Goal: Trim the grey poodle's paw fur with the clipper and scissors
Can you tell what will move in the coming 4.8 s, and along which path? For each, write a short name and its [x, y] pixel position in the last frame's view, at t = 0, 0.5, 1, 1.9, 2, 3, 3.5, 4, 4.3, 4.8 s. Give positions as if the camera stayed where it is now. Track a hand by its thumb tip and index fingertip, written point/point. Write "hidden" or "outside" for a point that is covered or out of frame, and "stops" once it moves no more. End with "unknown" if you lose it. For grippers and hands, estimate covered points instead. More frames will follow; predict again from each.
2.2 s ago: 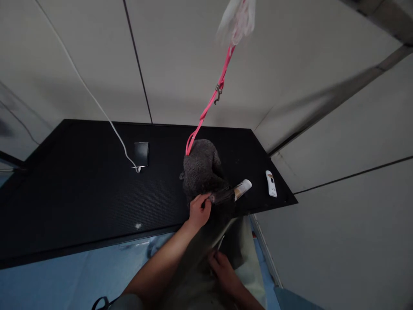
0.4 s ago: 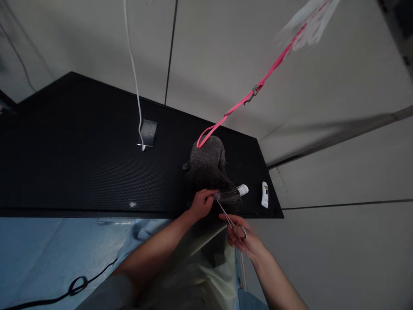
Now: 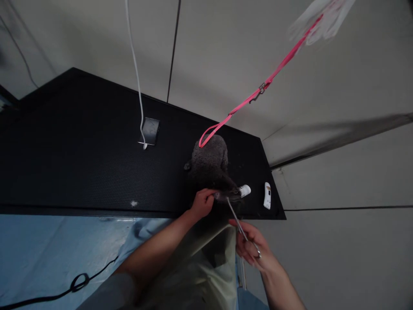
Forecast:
steel scissor-style forceps: [242, 230] [232, 220] [234, 220] [234, 220] [234, 220] [235, 221] [233, 221] [234, 220] [235, 219] [239, 216]
left hand: [211, 196]/[220, 193] [215, 197]/[222, 193] [216, 197]/[222, 195] [216, 197]/[222, 194] [216, 197]/[223, 194] [216, 197]/[223, 193] [217, 197]/[223, 193] [218, 198]/[223, 194] [219, 197]/[221, 189] [223, 195]/[223, 189]
right hand: [243, 240]/[229, 220] [237, 222]/[223, 218] [244, 226]/[227, 221] [238, 224]/[225, 218] [237, 228]/[225, 218] [242, 230]/[229, 220] [235, 228]/[225, 220] [238, 228]/[227, 220] [240, 225]/[230, 219] [248, 220]/[233, 218]

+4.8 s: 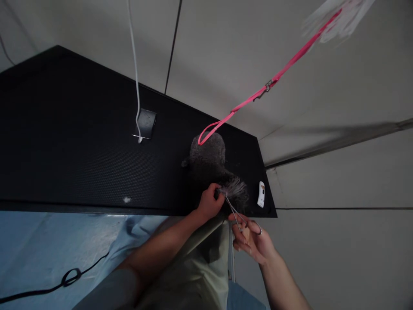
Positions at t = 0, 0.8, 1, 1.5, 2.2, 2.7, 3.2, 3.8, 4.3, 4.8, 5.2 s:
steel scissor-style forceps: [237, 216] [237, 215] [234, 217] [236, 214] [235, 216] [236, 221] [235, 211] [233, 220] [226, 223] [226, 223] [234, 218]
left hand: [221, 194]/[222, 188] [222, 193]/[225, 187] [222, 193]/[226, 187] [222, 195]/[227, 186] [222, 194]/[226, 187] [222, 194]/[228, 187] [223, 195]/[225, 187] [223, 195]/[229, 188] [223, 195]/[229, 188] [223, 195]/[229, 189] [227, 196]/[227, 200]
right hand: [247, 221]/[231, 219] [242, 220]/[230, 212] [239, 223]/[229, 215] [248, 220]/[231, 217] [239, 222]/[230, 213] [242, 228]/[230, 218] [243, 215]/[230, 211] [230, 226]/[226, 216] [217, 228]/[219, 218] [218, 230]/[220, 219] [245, 228]/[226, 217]

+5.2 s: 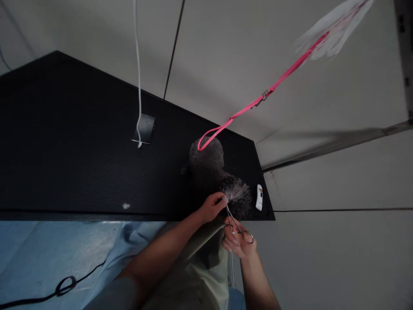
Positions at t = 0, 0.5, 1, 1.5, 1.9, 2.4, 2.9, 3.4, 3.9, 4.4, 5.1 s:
steel scissor-style forceps: [234, 222] [231, 180] [221, 193] [221, 195] [253, 218] [232, 244] [225, 233] [228, 236] [230, 235] [230, 227] [231, 233]
left hand: [227, 201]/[227, 204] [221, 198]/[219, 203] [157, 191]/[152, 177] [205, 198]/[205, 190] [207, 197]/[211, 193] [210, 203]/[215, 198] [211, 205]/[216, 199] stops
right hand: [245, 232]/[226, 222] [225, 200]/[230, 184] [208, 202]/[221, 191] [207, 211]/[217, 198] [244, 211]/[243, 213] [241, 268]/[224, 245] [228, 241]/[218, 234] [234, 248]/[221, 236] [238, 244]/[225, 236] [238, 235]/[225, 226] [235, 242]/[224, 232]

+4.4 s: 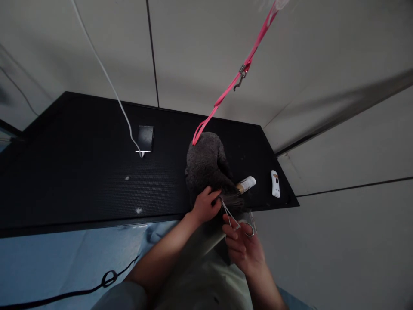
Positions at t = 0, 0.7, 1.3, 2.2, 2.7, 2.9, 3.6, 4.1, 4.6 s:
right hand: [242, 225]/[227, 218] [239, 233]/[228, 224] [243, 235]/[232, 225] [243, 223]/[231, 222] [242, 226]/[230, 218] [243, 229]/[231, 221] [241, 221]/[229, 216] [241, 231]/[230, 223] [239, 221]/[228, 214]

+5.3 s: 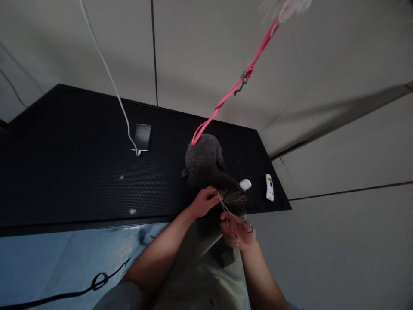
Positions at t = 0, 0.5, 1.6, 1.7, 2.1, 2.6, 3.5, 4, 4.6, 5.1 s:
steel scissor-style forceps: [230, 215] [226, 184] [222, 199] [229, 200] [230, 229] [227, 226] [225, 227] [225, 224] [226, 223] [230, 221]
left hand: [222, 198]/[221, 201] [213, 189]/[213, 195] [203, 196]/[207, 191] [204, 196]/[208, 191] [206, 198]/[212, 192] [207, 198]/[213, 193] stops
right hand: [246, 224]/[224, 219] [219, 205]/[223, 186] [212, 211]/[218, 198] [219, 212]/[224, 201] [242, 239]/[223, 235] [230, 239]/[221, 228] [226, 239]/[219, 230] [228, 233]/[221, 229] [228, 234]/[221, 229] [241, 224]/[226, 226]

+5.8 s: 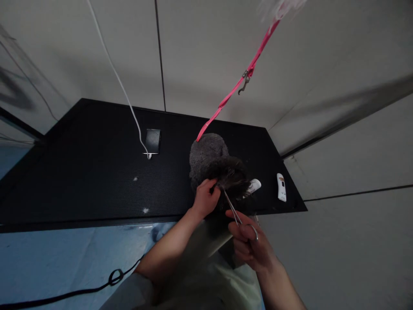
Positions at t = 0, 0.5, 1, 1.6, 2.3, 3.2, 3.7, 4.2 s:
steel scissor-style forceps: [236, 217] [222, 156] [228, 182] [246, 205] [229, 227] [234, 220] stops
left hand: [216, 186]/[221, 182] [215, 189]/[219, 181] [209, 202]/[207, 190] [203, 199]/[208, 194] [209, 201]/[214, 193] [213, 200]/[214, 198] stops
right hand: [239, 227]/[228, 216] [219, 169]/[221, 163] [220, 187]/[221, 183] [240, 213]/[237, 204] [231, 239]/[223, 229] [238, 220]/[225, 218] [236, 227]/[226, 221] [242, 221]/[229, 220]

